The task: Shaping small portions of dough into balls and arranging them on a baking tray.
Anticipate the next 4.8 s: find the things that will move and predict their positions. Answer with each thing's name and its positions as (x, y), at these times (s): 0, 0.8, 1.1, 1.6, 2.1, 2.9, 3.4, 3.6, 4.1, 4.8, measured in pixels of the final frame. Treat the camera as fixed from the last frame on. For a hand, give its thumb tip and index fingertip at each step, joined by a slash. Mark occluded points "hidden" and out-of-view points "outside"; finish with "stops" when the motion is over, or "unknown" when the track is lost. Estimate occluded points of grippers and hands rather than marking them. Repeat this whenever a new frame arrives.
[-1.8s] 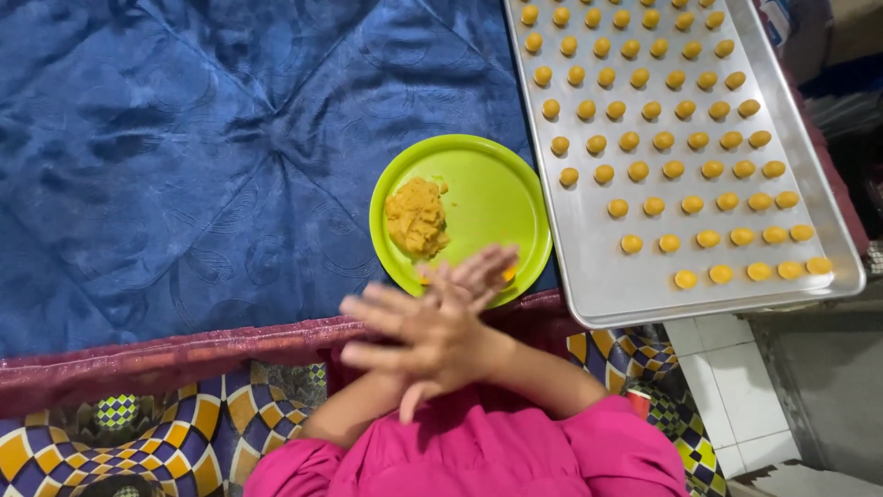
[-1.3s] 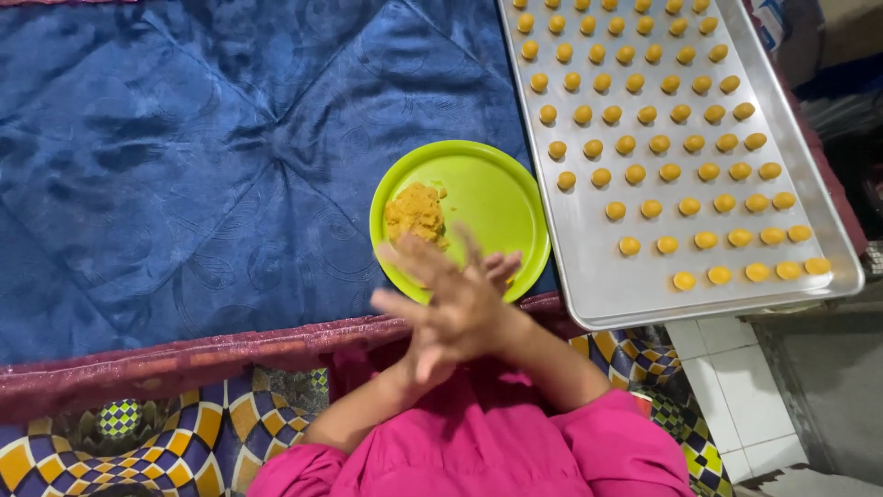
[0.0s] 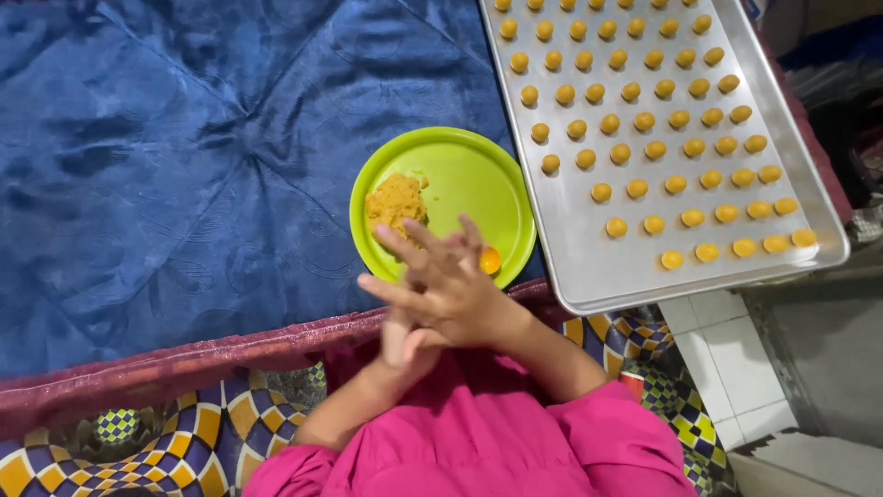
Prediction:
left hand: (423, 301)/(446, 248) (386, 245)/(419, 219) (408, 275)/(439, 244) (362, 270)/(417, 219) (404, 296)/(436, 240) (421, 337)/(462, 246) (404, 270)/(430, 243) (427, 282)/(461, 254) (428, 264)/(462, 244) (456, 322)/(443, 268)
right hand: (396, 371)/(352, 297) (394, 369)/(350, 284) (399, 346)/(367, 258) (386, 401)/(329, 333) (396, 396)/(339, 331) (398, 387)/(372, 278) (418, 400)/(371, 317) (436, 388)/(381, 304) (431, 362)/(394, 271) (429, 358)/(390, 265)

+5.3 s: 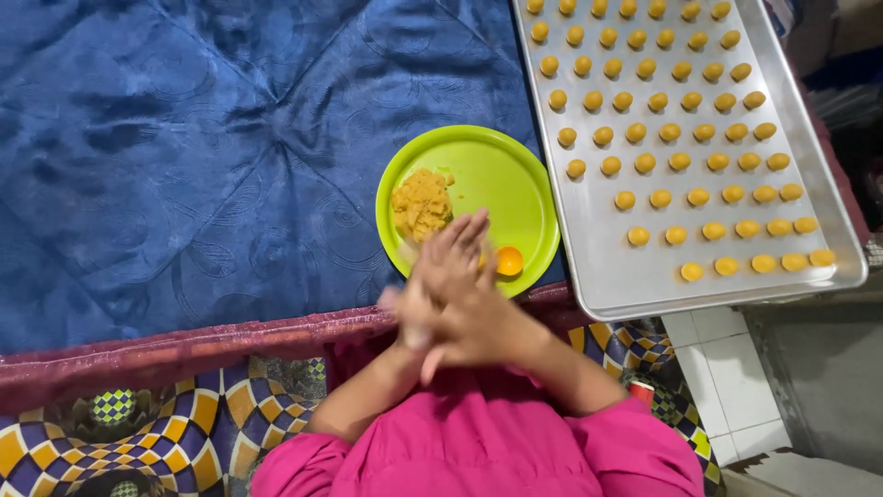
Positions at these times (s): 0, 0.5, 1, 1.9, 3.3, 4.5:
small yellow dough ball: hidden hidden hidden (428, 286) (487, 298) (486, 306)
left hand: (439, 250)/(459, 218) (462, 282)/(483, 253) (449, 276)/(459, 252) (416, 237)/(448, 218) (479, 296)/(490, 263) (476, 319)/(498, 258)
right hand: (426, 378)/(391, 291) (428, 370)/(389, 298) (433, 336)/(412, 238) (428, 303)/(424, 266) (468, 301)/(501, 286) (480, 310)/(505, 292)

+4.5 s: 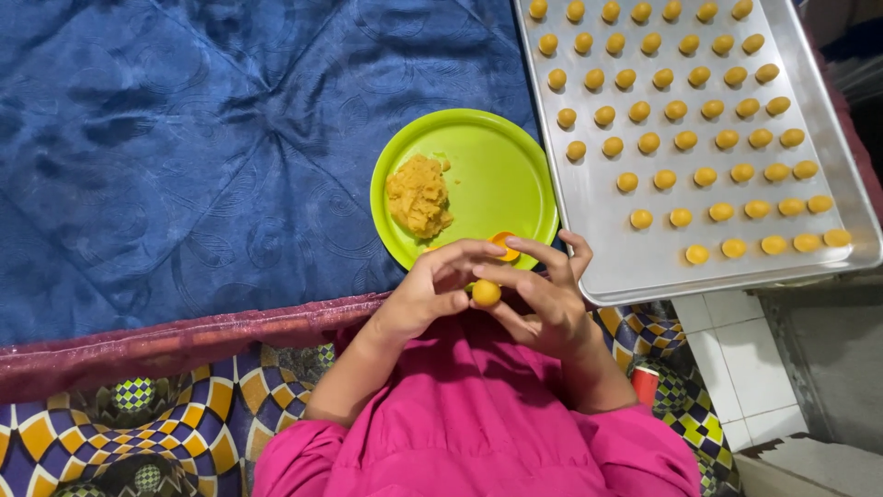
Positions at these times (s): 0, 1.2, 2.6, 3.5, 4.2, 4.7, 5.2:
orange plastic measuring spoon: (499, 247) (499, 247) (499, 247) (494, 241) (387, 206) (403, 205) (417, 204)
small yellow dough ball: (484, 293) (478, 288) (676, 262) hidden (651, 260) stops
left hand: (473, 306)/(497, 244) (488, 305)/(493, 253) (503, 330)/(516, 255) (479, 252)/(474, 247) (390, 217)/(394, 206) (401, 212)/(406, 203) (416, 217)/(418, 208)
right hand: (478, 297)/(500, 277) (475, 297)/(480, 282) (669, 271)/(680, 253) (601, 279)/(606, 280) (491, 201)/(476, 226) (428, 208)/(426, 197) (487, 173)/(486, 140)

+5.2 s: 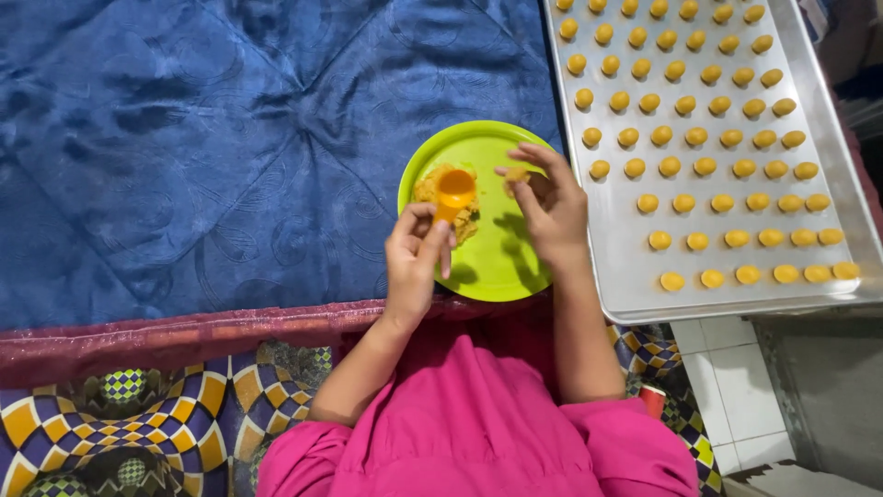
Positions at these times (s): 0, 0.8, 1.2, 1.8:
orange plastic measuring spoon: (447, 210) (495, 239) (491, 238) (452, 216)
pinch of yellow dough: (516, 177) (524, 218) (518, 217) (466, 192)
left hand: (443, 223)/(445, 213) (491, 246)/(494, 235) (485, 246)/(486, 234) (449, 232)/(442, 216)
right hand: (516, 182)/(518, 150) (534, 213)/(530, 199) (507, 220)/(498, 199) (496, 219)/(459, 166)

